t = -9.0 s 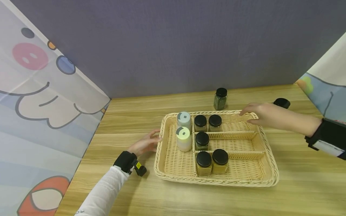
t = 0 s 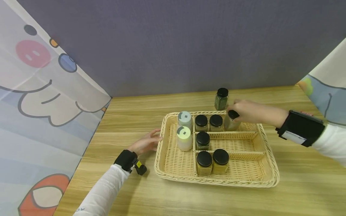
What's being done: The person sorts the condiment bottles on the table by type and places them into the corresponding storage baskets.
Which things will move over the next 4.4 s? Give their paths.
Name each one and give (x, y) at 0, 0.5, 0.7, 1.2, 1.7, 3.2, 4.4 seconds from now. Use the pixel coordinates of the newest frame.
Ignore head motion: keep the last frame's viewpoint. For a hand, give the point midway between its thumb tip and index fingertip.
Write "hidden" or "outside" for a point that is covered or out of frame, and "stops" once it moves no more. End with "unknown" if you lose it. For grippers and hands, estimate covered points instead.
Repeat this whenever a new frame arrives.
right hand: (233, 119) (231, 122) (230, 123) (230, 124) (229, 125) (225, 114) (224, 93)

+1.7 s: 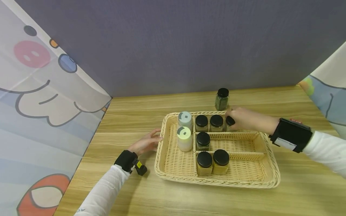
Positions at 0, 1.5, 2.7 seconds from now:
right hand: (230, 125) (226, 115) (224, 93)

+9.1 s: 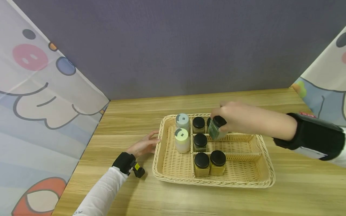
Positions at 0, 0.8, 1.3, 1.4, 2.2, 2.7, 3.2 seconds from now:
black-lidded jar of green herbs: (217, 128) (215, 138) (214, 140) (214, 140) (213, 141) stops
right hand: (217, 128) (215, 138) (214, 139) (213, 139) (212, 141) stops

